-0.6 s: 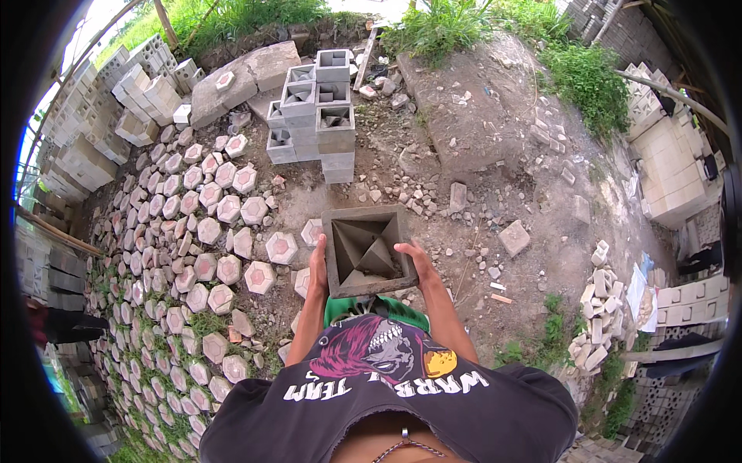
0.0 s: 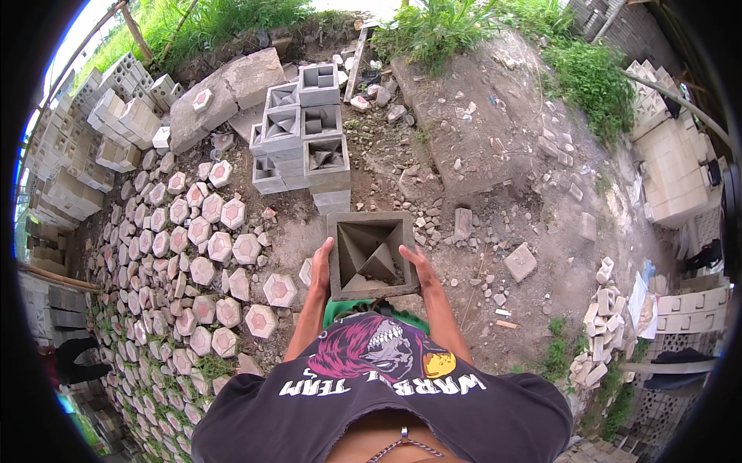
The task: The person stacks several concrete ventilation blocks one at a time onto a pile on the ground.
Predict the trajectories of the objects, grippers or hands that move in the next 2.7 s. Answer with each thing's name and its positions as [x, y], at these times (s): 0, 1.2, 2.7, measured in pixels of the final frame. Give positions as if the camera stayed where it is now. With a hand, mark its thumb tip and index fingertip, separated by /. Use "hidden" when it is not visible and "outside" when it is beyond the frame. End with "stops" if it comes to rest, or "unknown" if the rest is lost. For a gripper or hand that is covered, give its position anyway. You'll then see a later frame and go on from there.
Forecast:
dark gray concrete ventilation block: [371, 253] [335, 133] [322, 127]
left hand: [328, 240]/[345, 243] [304, 125]/[315, 132] [305, 132]/[297, 130]
right hand: [401, 248]/[406, 243] [357, 129]/[363, 127] [336, 125]/[342, 122]

